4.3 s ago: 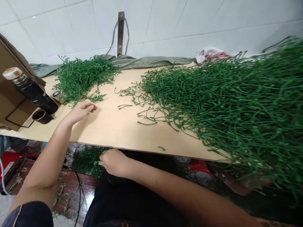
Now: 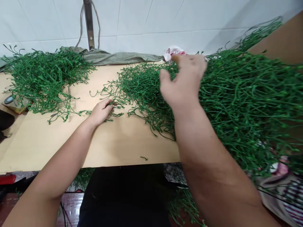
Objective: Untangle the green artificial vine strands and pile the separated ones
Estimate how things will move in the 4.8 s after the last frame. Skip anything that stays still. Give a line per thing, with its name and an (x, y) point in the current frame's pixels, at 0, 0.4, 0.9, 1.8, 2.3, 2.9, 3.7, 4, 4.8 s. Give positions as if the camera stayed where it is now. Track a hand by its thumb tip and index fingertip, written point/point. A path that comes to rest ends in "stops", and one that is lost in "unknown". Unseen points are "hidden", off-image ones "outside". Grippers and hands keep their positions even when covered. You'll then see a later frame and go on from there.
left hand: (112, 106)/(116, 105) (110, 106)/(115, 104) (109, 104)/(107, 109) (110, 106)/(109, 111) (108, 106)/(109, 110) (109, 104)/(109, 110) (108, 103)/(108, 108) (106, 102)/(106, 108) (110, 103)/(108, 110)
right hand: (156, 74)/(164, 61) (113, 103)/(114, 104) (119, 96)/(117, 98) (113, 104)/(113, 104) (112, 102)/(118, 108) (113, 107)/(125, 112) (119, 89)/(123, 102) (164, 66)/(158, 76) (113, 102)/(115, 102)

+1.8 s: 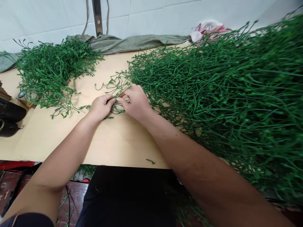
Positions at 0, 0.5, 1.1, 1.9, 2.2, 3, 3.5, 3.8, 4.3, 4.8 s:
left hand: (115, 100)/(114, 106) (113, 100)/(114, 104) (114, 99)/(114, 105) (113, 97)/(114, 102) (111, 96)/(111, 102) (115, 97)/(113, 105) (111, 92)/(112, 98) (113, 93)/(111, 97) (110, 97)/(110, 101) (110, 97)/(109, 102)
right hand: (118, 98)/(118, 99) (117, 96)/(124, 103) (117, 102)/(130, 107) (123, 81)/(128, 96) (186, 47)/(176, 61) (118, 96)/(121, 96) (128, 87)/(125, 95) (134, 82)/(133, 92) (126, 80)/(130, 94) (186, 65)/(156, 81)

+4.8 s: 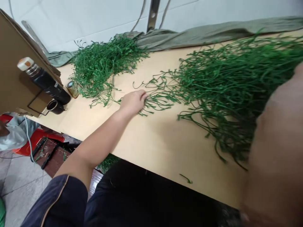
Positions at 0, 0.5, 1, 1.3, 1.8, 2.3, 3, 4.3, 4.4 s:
small bunch of green vine strands: (154, 101) (151, 103) (153, 101) (143, 94) (153, 99) (151, 106) (141, 101) (143, 98) (145, 99)
left hand: (148, 94)/(145, 100) (151, 93)/(149, 99) (149, 92)/(149, 98) (138, 86)/(138, 90) (155, 88)/(152, 92) (157, 89)/(153, 95) (140, 87)/(139, 92) (143, 87)/(140, 90) (144, 88)/(141, 90)
right hand: outside/(228, 80) (158, 101)/(159, 94) (167, 93)/(171, 101) (223, 70)/(215, 87) (200, 80)/(202, 71) (164, 99)/(171, 105) (230, 75)/(215, 81) (170, 97)/(168, 105) (172, 96)/(170, 101)

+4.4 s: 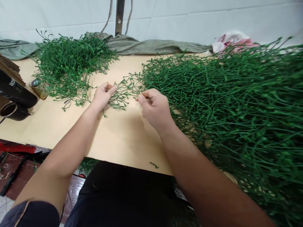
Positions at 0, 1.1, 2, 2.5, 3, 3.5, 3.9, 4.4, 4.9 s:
small bunch of green vine strands: (117, 100) (123, 105) (124, 106) (123, 110) (121, 107) (122, 108) (119, 107) (122, 104) (122, 110)
single green vine strand: hidden hidden hidden hidden hidden (132, 103) (132, 124) hidden hidden
left hand: (116, 90)/(114, 92) (124, 94)/(122, 95) (126, 96)/(125, 100) (125, 95)/(123, 102) (122, 93)/(122, 99) (124, 94)/(124, 99) (121, 95)/(119, 100) (123, 88)/(123, 92) (130, 88)/(127, 93)
right hand: (138, 97)/(137, 101) (130, 100)/(132, 100) (136, 91)/(137, 93) (136, 92)/(135, 101) (150, 91)/(156, 83) (134, 100)/(133, 102) (128, 104)/(124, 111) (148, 94)/(159, 76) (122, 109)/(125, 112)

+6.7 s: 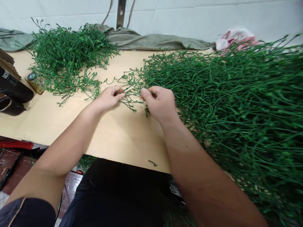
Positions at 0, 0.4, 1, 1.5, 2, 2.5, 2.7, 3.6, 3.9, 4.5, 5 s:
small bunch of green vine strands: (130, 97) (125, 96) (123, 99) (121, 100) (122, 99) (124, 100) (125, 104) (122, 100) (123, 100) (121, 99) (117, 92)
left hand: (126, 96)/(124, 99) (122, 91)/(118, 96) (120, 91)/(121, 93) (122, 92)/(121, 98) (124, 91)/(121, 98) (126, 92)/(123, 98) (127, 92)/(124, 98) (125, 89)/(122, 95) (127, 89)/(125, 95) (127, 88)/(124, 96) (119, 80)/(118, 90)
right hand: (140, 89)/(141, 98) (134, 94)/(137, 106) (130, 98)/(132, 109) (126, 100)/(123, 96) (129, 98)/(130, 100) (135, 86)/(133, 93) (138, 83)/(140, 92) (126, 96)/(126, 96) (127, 97)/(129, 98) (137, 81)/(134, 91) (182, 70)/(184, 68)

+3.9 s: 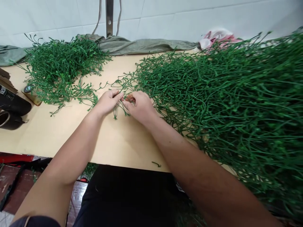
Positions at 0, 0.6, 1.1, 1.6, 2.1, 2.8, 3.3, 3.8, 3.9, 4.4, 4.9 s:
small bunch of green vine strands: (121, 105) (119, 104) (114, 98) (119, 98) (120, 93) (118, 94) (117, 94) (119, 97) (120, 96) (120, 98) (118, 92)
left hand: (124, 94)/(122, 100) (124, 94)/(122, 101) (115, 86)/(115, 96) (125, 86)/(122, 96) (125, 87)/(117, 97) unknown
right hand: (124, 102)/(126, 102) (133, 87)/(130, 96) (173, 73)/(175, 71) (123, 100)/(123, 102) (125, 98)/(117, 103) (119, 114)/(117, 121) (155, 83)/(163, 72) (121, 103)/(121, 100) (121, 102)/(123, 95) (123, 100)/(127, 106) (132, 94)/(126, 101)

